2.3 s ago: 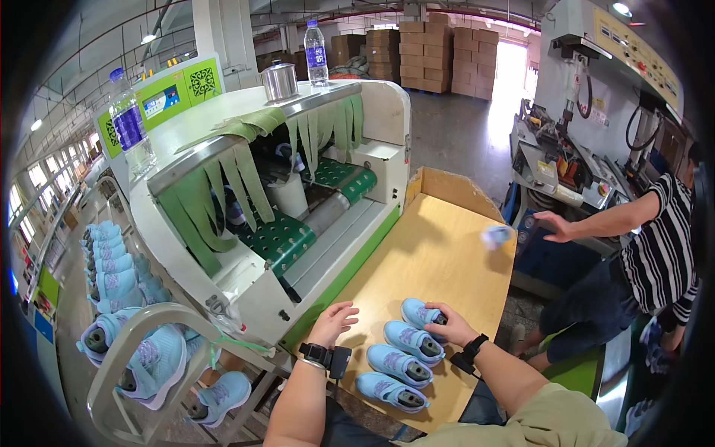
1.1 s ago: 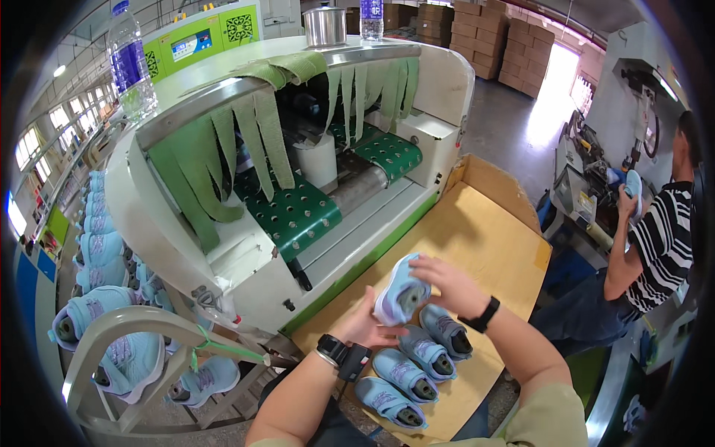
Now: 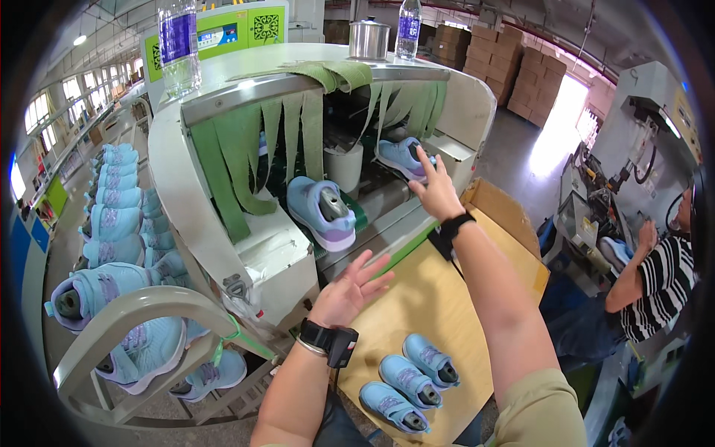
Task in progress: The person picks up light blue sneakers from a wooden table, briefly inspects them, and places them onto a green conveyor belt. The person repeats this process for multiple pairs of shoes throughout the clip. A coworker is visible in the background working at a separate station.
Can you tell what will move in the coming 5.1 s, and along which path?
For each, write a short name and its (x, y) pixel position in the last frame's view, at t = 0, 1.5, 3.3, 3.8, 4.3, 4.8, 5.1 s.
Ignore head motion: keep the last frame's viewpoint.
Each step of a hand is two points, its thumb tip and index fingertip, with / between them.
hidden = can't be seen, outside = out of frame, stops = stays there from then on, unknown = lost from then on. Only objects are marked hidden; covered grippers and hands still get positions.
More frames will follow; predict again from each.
light blue sneaker: (402, 158) (391, 145) (391, 145) (391, 145) hidden hidden hidden
light blue sneaker: hidden (452, 298) hidden (450, 339) stops
light blue sneaker: hidden hidden hidden hidden (537, 274) (537, 274) (462, 261)
left hand: (349, 263)/(375, 254) (400, 317)/(393, 306) (388, 320)/(379, 306) stops
right hand: (413, 184)/(422, 148) (459, 313)/(464, 304) unknown

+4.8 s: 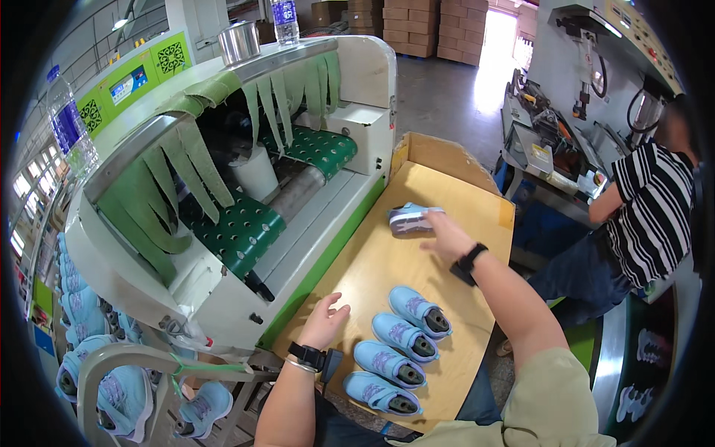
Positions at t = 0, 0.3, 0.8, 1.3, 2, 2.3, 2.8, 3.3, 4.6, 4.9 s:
light blue sneaker: (413, 220) (410, 224) (466, 281) (430, 288) (435, 289) (436, 292) stops
light blue sneaker: hidden hidden hidden hidden (529, 158) (529, 158) (415, 209) (486, 260) (456, 278) (454, 277)
left hand: (347, 308)/(337, 296) (346, 308)/(336, 296) (347, 308)/(337, 296) (348, 311)/(340, 298) (347, 311)/(338, 298) (346, 312)/(337, 300) (355, 305)/(346, 296) (362, 301)/(351, 289) (353, 306)/(345, 297) (345, 309)/(335, 298)
right hand: (420, 247)/(424, 218) (419, 244)/(431, 226) (480, 277)/(481, 264) (433, 303)/(440, 283) (436, 303)/(445, 283) (438, 303)/(443, 283) (421, 229)/(431, 218) (500, 244)/(498, 236) (462, 289)/(465, 273) (457, 291)/(461, 276)

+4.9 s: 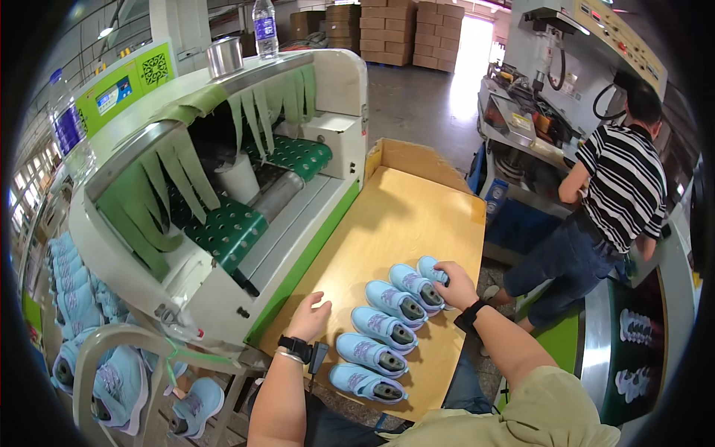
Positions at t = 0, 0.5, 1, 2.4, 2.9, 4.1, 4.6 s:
light blue sneaker: (432, 269) (435, 270) (435, 270) (452, 272) (449, 272) (439, 270) (429, 269)
right hand: (437, 283)/(439, 269) (438, 283)/(440, 269) (436, 285)/(438, 271) (433, 285)/(433, 272) (431, 286)/(432, 272) (435, 287)/(434, 274) (397, 245)/(402, 222)

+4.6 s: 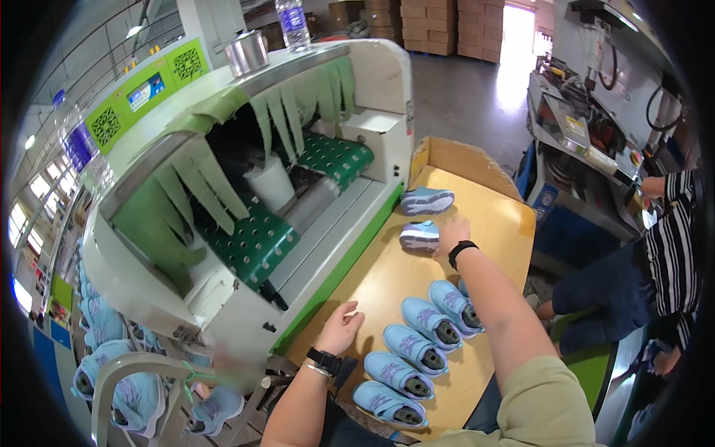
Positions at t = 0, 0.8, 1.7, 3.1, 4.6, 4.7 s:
light blue sneaker: (466, 288) (466, 288) (466, 288) (319, 143) (255, 147) (255, 147)
light blue sneaker: (427, 201) (425, 201) (329, 303) (200, 229) stops
light blue sneaker: (420, 236) (369, 308) (368, 329) (368, 329) (258, 247) (260, 248)
left hand: (363, 315)/(356, 304) (377, 316)/(371, 300) (297, 295)/(345, 290) (320, 283)/(334, 272) (256, 271)/(288, 248) (258, 271)/(291, 249)
right hand: (439, 254)/(446, 230) (436, 212)/(449, 179) (362, 299)/(346, 262) (349, 155)/(338, 124) (493, 304)/(502, 278) (495, 299)/(505, 272)

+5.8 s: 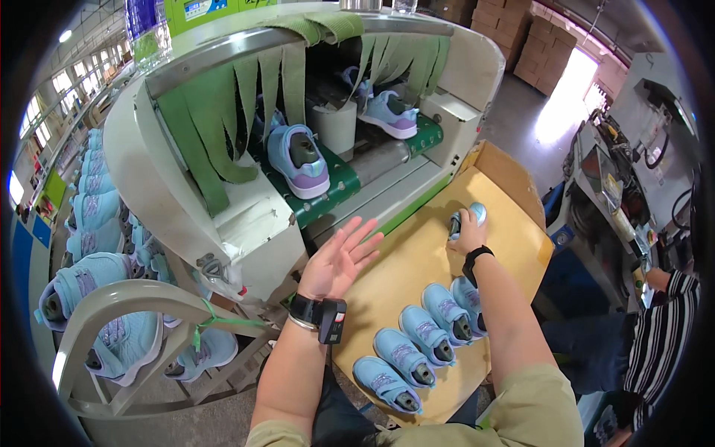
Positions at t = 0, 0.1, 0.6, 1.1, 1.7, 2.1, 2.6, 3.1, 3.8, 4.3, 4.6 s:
light blue sneaker: (467, 221) (475, 221) (491, 298) (495, 294) (496, 291) (497, 290) (494, 296) (492, 299) (495, 299) (498, 299) (504, 291)
light blue sneaker: hidden hidden hidden hidden hidden (448, 236) (448, 236) (448, 236) (409, 260) (316, 211) (310, 186)
left hand: (337, 230)/(361, 218) (341, 231)/(365, 221) (344, 237)/(365, 226) (362, 244)/(380, 232) (355, 245)/(374, 233) (356, 246)/(374, 235) (343, 248)/(361, 238) (345, 249)/(364, 240) (409, 263)/(421, 271) (343, 222)/(369, 210) (325, 212)/(350, 199)
right hand: (451, 243)/(459, 213) (464, 238)/(476, 210) (496, 328)/(505, 298) (500, 315)/(508, 294) (500, 312)/(508, 292) (501, 313)/(509, 294) (494, 315)/(504, 297) (499, 265)/(503, 258) (432, 254)/(435, 243) (502, 312)/(515, 289) (506, 299)/(524, 276)

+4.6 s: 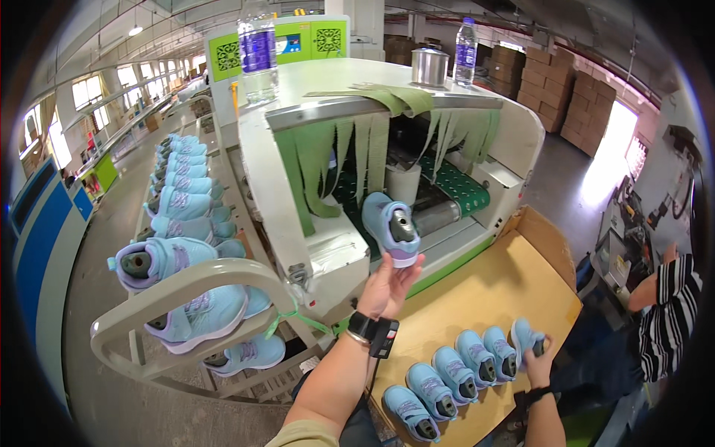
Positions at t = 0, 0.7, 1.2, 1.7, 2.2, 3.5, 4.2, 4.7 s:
light blue sneaker: (499, 353) (499, 353) (499, 353) (499, 353) (499, 353) (500, 352) (394, 361) (394, 360)
light blue sneaker: (526, 340) (472, 178) (472, 178) (472, 178) (472, 178) (472, 178) (472, 178) hidden
light blue sneaker: (391, 227) (405, 202) (405, 202) (405, 202) (405, 202) (405, 202) (405, 202) hidden
light blue sneaker: hidden (493, 288) (495, 284) (507, 309) (515, 311) (518, 344) (402, 332) (414, 341)
light blue sneaker: hidden hidden hidden hidden hidden hidden (488, 299) (470, 311)
left hand: (387, 254)/(407, 247) (386, 269)/(403, 254) (402, 278)/(418, 267) (400, 284)/(416, 273) (396, 285)/(411, 275) (401, 288)/(417, 278) (390, 282)/(403, 261) (396, 283)/(410, 268)
right hand: (528, 351)/(547, 331) (489, 221)/(494, 197) (481, 308)/(482, 287) (533, 331)/(537, 324) (511, 324)/(525, 298) (502, 362)/(516, 347) (380, 361)/(393, 338) (478, 329)/(487, 310)

